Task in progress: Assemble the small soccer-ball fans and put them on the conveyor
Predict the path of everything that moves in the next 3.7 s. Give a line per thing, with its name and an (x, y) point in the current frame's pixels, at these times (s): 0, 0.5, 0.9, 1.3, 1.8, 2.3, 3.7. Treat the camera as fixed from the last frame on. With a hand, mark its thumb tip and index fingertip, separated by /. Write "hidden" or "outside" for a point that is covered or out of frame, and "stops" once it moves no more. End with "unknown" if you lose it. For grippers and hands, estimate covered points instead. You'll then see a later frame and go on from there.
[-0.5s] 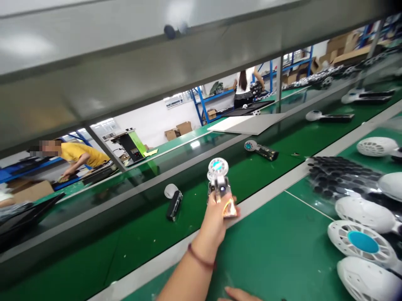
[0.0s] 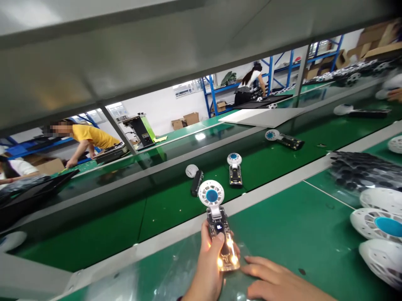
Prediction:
white-headed fan with black handle: (219, 226) (221, 227) (213, 226) (195, 183) (190, 183) stops
white-headed fan with black handle: (235, 169) (235, 169) (247, 162) (242, 163) (212, 248) (207, 259) (211, 246)
left hand: (222, 230)/(217, 223) (228, 234)/(215, 221) (220, 229)/(212, 220) (194, 183)/(195, 182) (216, 225)/(214, 219) (210, 237)/(208, 231) (205, 240)/(210, 232)
right hand: outside (255, 298)/(243, 284) (240, 175)/(247, 165) (245, 174)/(251, 162) outside/(248, 291) (266, 297)/outside (227, 253)/(222, 259)

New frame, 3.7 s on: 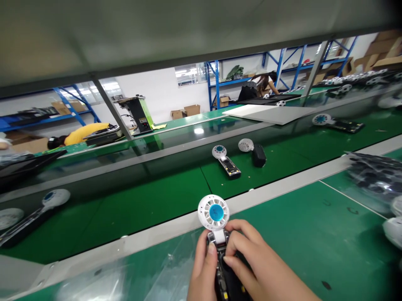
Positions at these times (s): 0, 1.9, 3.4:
white-headed fan with black handle: (221, 249) (280, 146) (280, 146)
white-headed fan with black handle: (35, 216) outside (204, 285)
left hand: (208, 239)/(211, 228) (208, 256)/(214, 250) (188, 254)/(203, 243)

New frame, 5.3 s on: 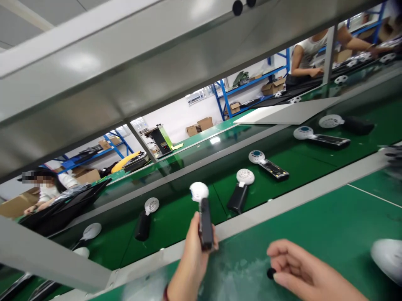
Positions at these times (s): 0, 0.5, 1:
white-headed fan with black handle: (203, 215) (268, 265) (272, 268)
left hand: (201, 212)/(211, 220) outside/(251, 252) outside/(252, 252)
right hand: (272, 270)/(270, 262) (281, 272)/(286, 284) (288, 283)/(285, 293)

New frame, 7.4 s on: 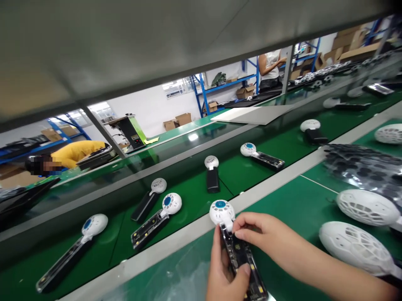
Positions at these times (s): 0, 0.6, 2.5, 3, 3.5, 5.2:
white-headed fan with black handle: (234, 247) (235, 241) (232, 148) stops
white-headed fan with black handle: (156, 221) (156, 221) (208, 190) (214, 204) (215, 226) (203, 224)
left hand: (247, 261)/(218, 228) (245, 260)/(218, 225) (214, 174)/(211, 173) (219, 199)/(222, 204) (236, 241)/(211, 221) (203, 218)/(205, 217)
right hand: (239, 233)/(238, 240) (242, 242)/(238, 252) unknown

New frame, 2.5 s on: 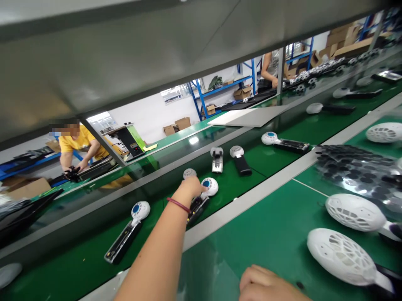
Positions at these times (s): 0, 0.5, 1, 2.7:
white-headed fan with black handle: (202, 199) (205, 215) (206, 237) (195, 236)
left hand: (208, 183)/(205, 181) (211, 209)/(215, 214) (226, 253)/(205, 231) (194, 230)/(197, 228)

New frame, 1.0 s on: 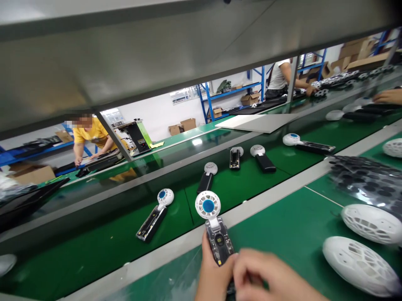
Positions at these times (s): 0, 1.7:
white-headed fan with black handle: (217, 234) (205, 232)
left hand: (237, 251)/(213, 229) (205, 225)/(207, 225)
right hand: (232, 263)/(230, 270) outside

